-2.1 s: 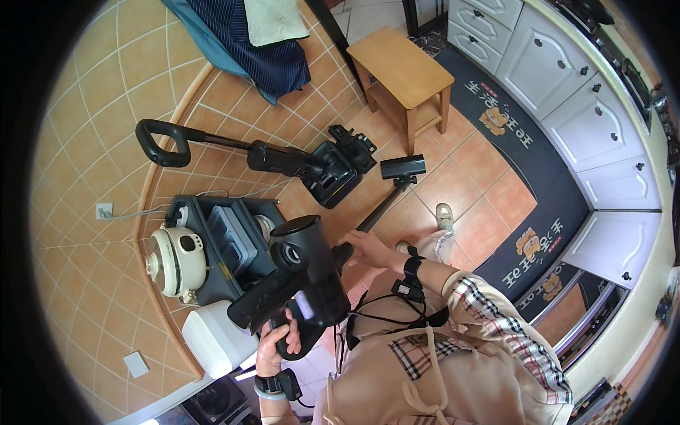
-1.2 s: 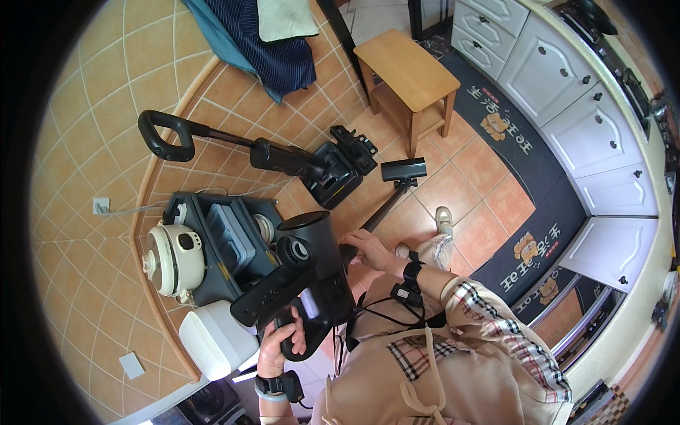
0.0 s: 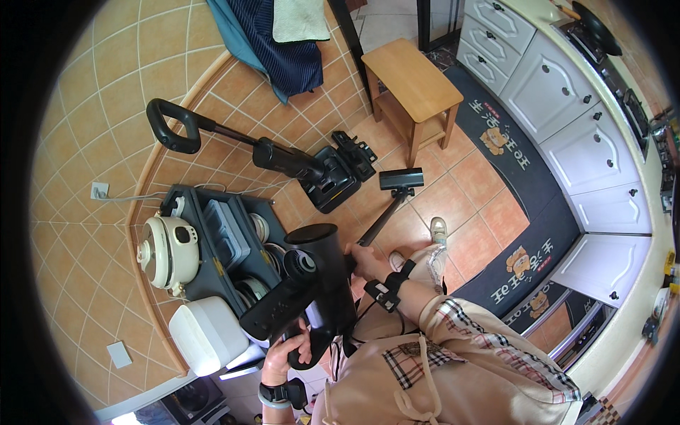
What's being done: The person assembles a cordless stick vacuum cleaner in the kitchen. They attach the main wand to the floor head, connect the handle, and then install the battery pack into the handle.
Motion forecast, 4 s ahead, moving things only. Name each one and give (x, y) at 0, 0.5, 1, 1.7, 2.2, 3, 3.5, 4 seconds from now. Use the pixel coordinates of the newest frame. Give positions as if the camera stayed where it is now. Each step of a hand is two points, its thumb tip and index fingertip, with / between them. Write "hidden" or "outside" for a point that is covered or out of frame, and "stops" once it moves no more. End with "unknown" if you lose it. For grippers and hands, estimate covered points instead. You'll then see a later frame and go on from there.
black cordless stick vacuum: (325, 282) (327, 281) (330, 283) (327, 284) (327, 284) (329, 276) (302, 239) (351, 146)
left hand: (301, 337)/(302, 327) (303, 337)/(304, 326) (308, 339)/(308, 330) (305, 340)/(305, 329) (306, 341)/(308, 331) (306, 335)/(309, 325) (306, 276)/(319, 269) (365, 130)/(387, 139)
right hand: (343, 248)/(348, 249) (344, 247)/(352, 248) (345, 249)/(345, 251) (349, 247)/(347, 252) (347, 251)/(345, 256) (348, 248)/(350, 251) (382, 246)/(368, 196) (382, 108)/(383, 54)

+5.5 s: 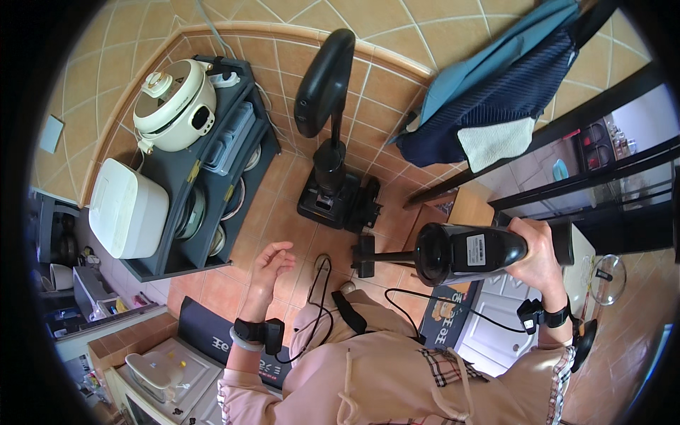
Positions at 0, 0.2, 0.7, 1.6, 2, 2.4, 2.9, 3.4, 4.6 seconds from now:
black cordless stick vacuum: (446, 254) (450, 224) (459, 191) (480, 151) (464, 148) (462, 143) (441, 141) (416, 119) (390, 132)
black upright floor washer with loop handle: (329, 163) (329, 163) (329, 163) (329, 163) (329, 163) (329, 163) (329, 163) (329, 163) (347, 162)
left hand: (282, 251)/(289, 245) (274, 236)/(281, 230) (254, 218)/(260, 213) (268, 228)/(272, 222) (275, 244)/(279, 238) (278, 256)/(280, 250) (266, 248)/(268, 242) (252, 227)/(255, 222) (336, 158)/(325, 121)
right hand: (501, 250)/(511, 240) (501, 215)/(512, 206) (520, 174)/(525, 157) (530, 135)/(534, 119) (491, 116)/(497, 103) (496, 105)/(498, 89) (464, 110)/(466, 92) (440, 87)/(444, 69) (386, 107)/(392, 88)

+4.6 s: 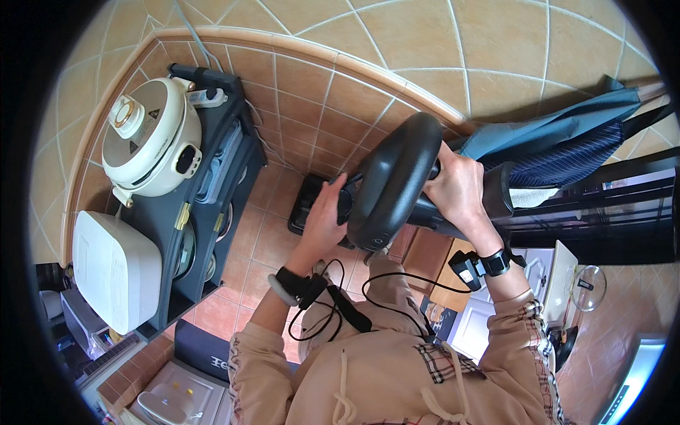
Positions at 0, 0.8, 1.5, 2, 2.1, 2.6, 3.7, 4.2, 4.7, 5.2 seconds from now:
black cordless stick vacuum: (427, 209) (446, 205) (450, 205) (451, 211) (447, 206) stops
black upright floor washer with loop handle: (356, 202) (368, 196) (360, 199) (341, 199) (341, 199) (341, 199) (332, 197) (325, 199) (326, 191) (328, 191)
left hand: (356, 217)/(344, 176) (367, 183)/(364, 163) (371, 185)/(368, 168) (320, 216)/(314, 207) (310, 227)/(302, 214) (296, 251)/(293, 230) (229, 236)/(232, 223) (218, 239)/(221, 227) (220, 229)/(223, 218) (228, 230)/(232, 219)
right hand: (424, 177)/(435, 158) (460, 181)/(470, 162) (475, 204)/(489, 173) (471, 209)/(481, 166) (460, 216)/(479, 171) (439, 195)/(466, 163) (357, 155)/(363, 160) (361, 162)/(366, 169) (371, 152)/(377, 158) (368, 154)/(373, 159)

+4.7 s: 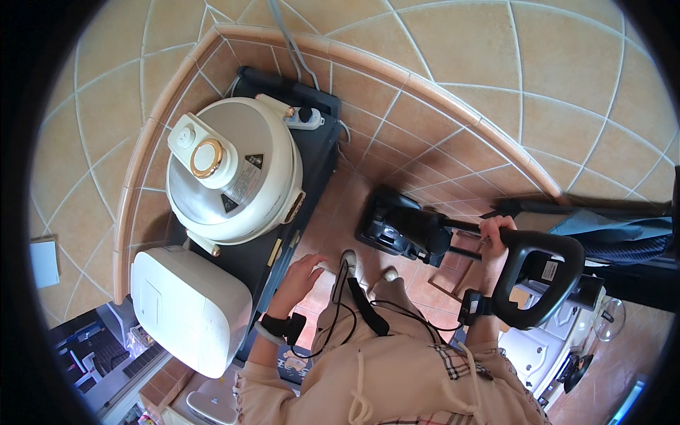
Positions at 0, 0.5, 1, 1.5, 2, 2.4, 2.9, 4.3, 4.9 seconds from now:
black upright floor washer with loop handle: (425, 232) (428, 233) (431, 237) (429, 238) (429, 238) (427, 243) (425, 251) (409, 350) (405, 380)
left hand: (323, 270)/(326, 259) (331, 271)/(336, 260) (344, 272)/(349, 261) unknown
right hand: (490, 221)/(494, 228) (488, 225)/(491, 230) (485, 227)/(486, 228) (485, 233)/(485, 243) (484, 232)/(486, 241) (482, 242)/(484, 250) (491, 260)/(492, 267) (436, 394)/(441, 399) (413, 421)/(422, 422)

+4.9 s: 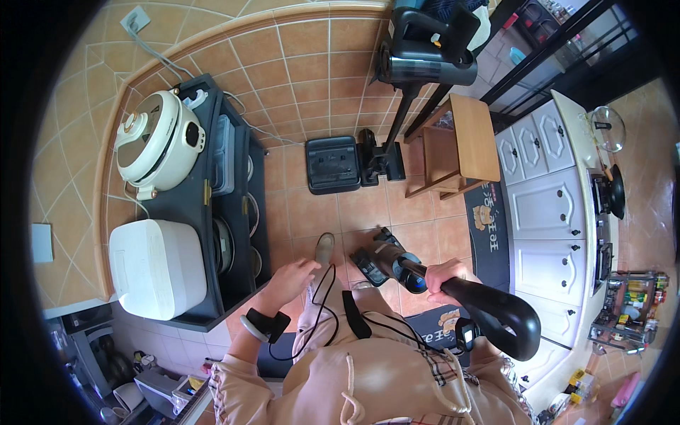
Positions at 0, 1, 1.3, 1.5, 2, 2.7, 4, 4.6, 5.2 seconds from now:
black upright floor washer with loop handle: (407, 271) (443, 284) (444, 283) (459, 295) (439, 292) (436, 298) (436, 306) (424, 303) (431, 310)
left hand: (313, 277)/(316, 268) (333, 292)/(340, 281) (426, 288)/(449, 263) (465, 315)/(501, 295) (448, 277)/(471, 289) (476, 320)/(496, 312) (482, 316)/(493, 305) (473, 306)/(466, 273) (484, 330)/(483, 299)
right hand: (427, 299)/(440, 294) (454, 310)/(453, 300) (448, 314)/(451, 288) (446, 312)/(457, 286) (447, 306)/(462, 305) (453, 303)/(457, 309) (421, 296)/(435, 299) (393, 259)/(411, 262) (394, 270)/(417, 272)

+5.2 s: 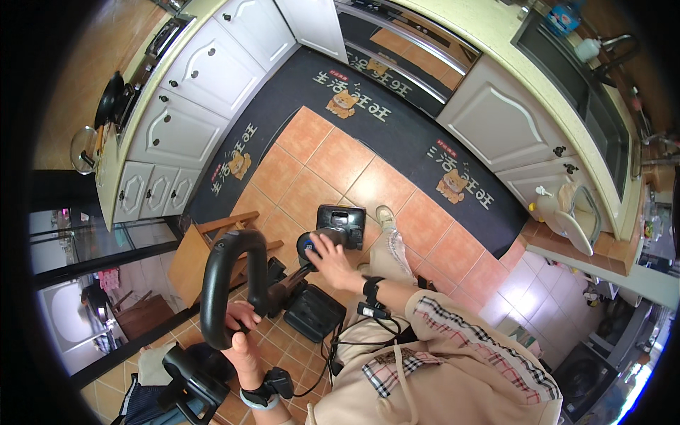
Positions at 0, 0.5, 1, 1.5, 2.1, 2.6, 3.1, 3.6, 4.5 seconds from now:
black upright floor washer with loop handle: (313, 249) (289, 201) (287, 188) (277, 203) (299, 245) (301, 246) stops
left hand: (245, 336)/(237, 327) (231, 280)/(234, 280) (219, 283)/(225, 282) (225, 309)/(230, 303) (239, 298)/(237, 292) (243, 296)/(236, 286) (240, 301)/(237, 294) (240, 310)/(240, 300) (244, 321)/(241, 310)
right hand: (325, 267)/(308, 248) (360, 185)/(353, 175) (321, 227)/(318, 226) (323, 263)/(330, 268) (322, 254)/(329, 260) stops

